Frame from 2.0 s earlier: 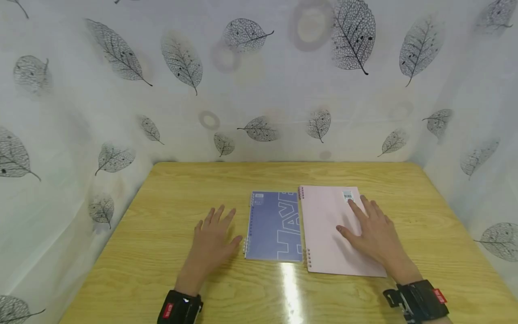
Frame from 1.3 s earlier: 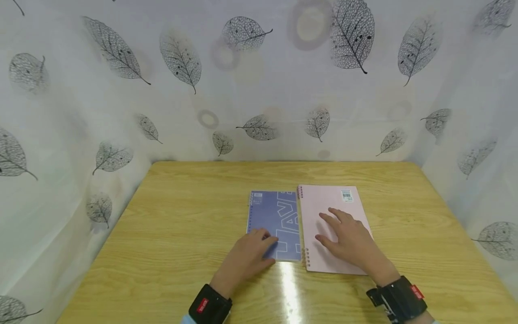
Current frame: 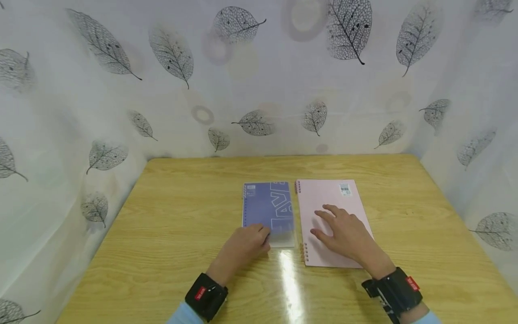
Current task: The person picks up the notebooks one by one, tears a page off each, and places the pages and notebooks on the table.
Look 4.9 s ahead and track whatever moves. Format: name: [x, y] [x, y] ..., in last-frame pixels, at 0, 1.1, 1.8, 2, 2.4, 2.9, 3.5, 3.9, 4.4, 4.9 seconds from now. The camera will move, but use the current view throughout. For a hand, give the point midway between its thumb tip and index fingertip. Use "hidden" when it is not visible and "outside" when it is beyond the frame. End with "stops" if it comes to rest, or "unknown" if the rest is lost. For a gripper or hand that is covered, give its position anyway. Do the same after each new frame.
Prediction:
purple spiral notebook: [268, 212] [262, 212] [252, 212] stops
left hand: [267, 236] [242, 219] [217, 230] [216, 234] [221, 232] [252, 200] [243, 201] stops
right hand: [313, 222] [308, 223] [307, 224] [305, 224] [301, 224] [282, 229] [279, 237] [279, 236] [280, 232] [278, 223]

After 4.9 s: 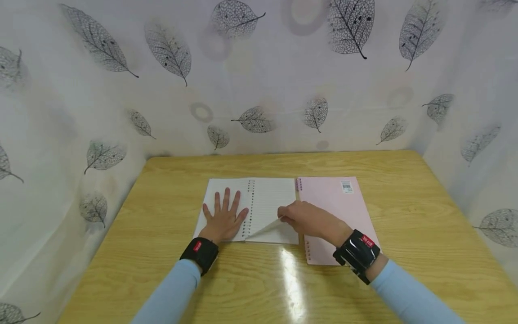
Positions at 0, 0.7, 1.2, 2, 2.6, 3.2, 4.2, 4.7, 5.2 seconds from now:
small lined notebook page: [272, 205] [271, 203] [267, 195] [266, 170] [268, 163] [275, 140] [352, 174] [389, 194] [392, 203]
right hand: [280, 222] [277, 205] [270, 181] [271, 147] [277, 138] [292, 123] [382, 175] [421, 211] unknown

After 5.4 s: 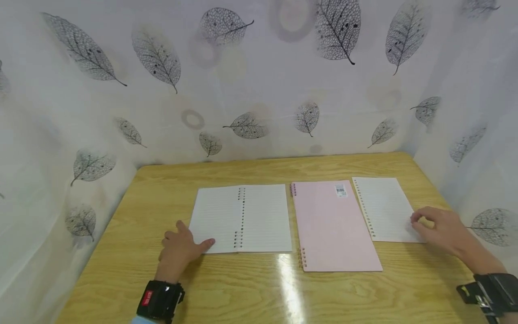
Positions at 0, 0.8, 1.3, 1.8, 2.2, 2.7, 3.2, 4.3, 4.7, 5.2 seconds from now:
purple spiral notebook: [241, 218] [241, 218] [241, 218] [242, 217] [261, 217] [262, 215] [261, 217] [251, 217] [238, 217] [237, 218]
left hand: [194, 233] [193, 236] [193, 235] [205, 209] [255, 216] [290, 232] [289, 239] [261, 241] [256, 239] [320, 252]
right hand: [415, 222] [376, 225] [331, 226] [331, 227] [335, 229] [337, 230] [338, 231] [341, 234] [341, 235] [346, 232]

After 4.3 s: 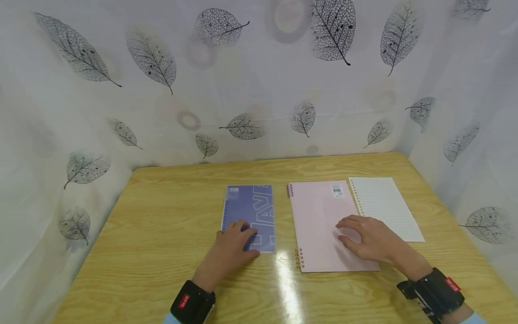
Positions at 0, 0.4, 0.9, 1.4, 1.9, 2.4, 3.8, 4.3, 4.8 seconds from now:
purple spiral notebook: [248, 218] [235, 218] [234, 219] [234, 219] [234, 219] [234, 219] [234, 219] [234, 219] hidden
pink spiral notebook: [329, 225] [329, 225] [329, 225] [308, 218] [307, 217] [307, 214] [295, 217] [278, 216] [273, 216]
left hand: [258, 242] [253, 240] [317, 252] [294, 245] [296, 254] [300, 250] [278, 250] [260, 251] [253, 258]
right hand: [338, 234] [338, 235] [343, 232] [340, 232] [339, 232] [342, 222] [343, 223] [333, 233] [326, 245]

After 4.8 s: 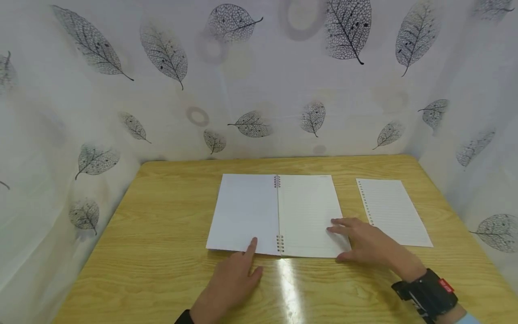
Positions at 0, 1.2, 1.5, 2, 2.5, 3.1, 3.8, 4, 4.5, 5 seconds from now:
large cream notebook page: [312, 215] [310, 212] [310, 210] [310, 213] [310, 212] [306, 210] [301, 205] [298, 202] [293, 186] [293, 167]
left hand: [258, 255] [283, 236] [284, 238] [281, 239] [267, 219] stops
right hand: [332, 246] [333, 237] [334, 232] [333, 238] [334, 241] [317, 214] [293, 191] [289, 186] [290, 159] [296, 137]

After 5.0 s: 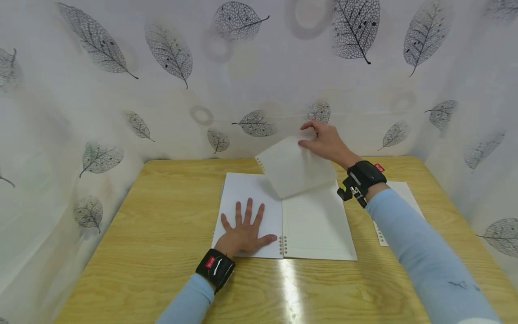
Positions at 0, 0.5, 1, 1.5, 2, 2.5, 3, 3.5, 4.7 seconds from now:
large cream notebook page: [297, 167] [296, 177] [304, 193] [312, 210] [310, 206] [316, 213] [314, 218] [315, 220] [311, 224]
right hand: [301, 137] [305, 151] [307, 169] [334, 199] [340, 196] [336, 187] [334, 193] [334, 193] [325, 193]

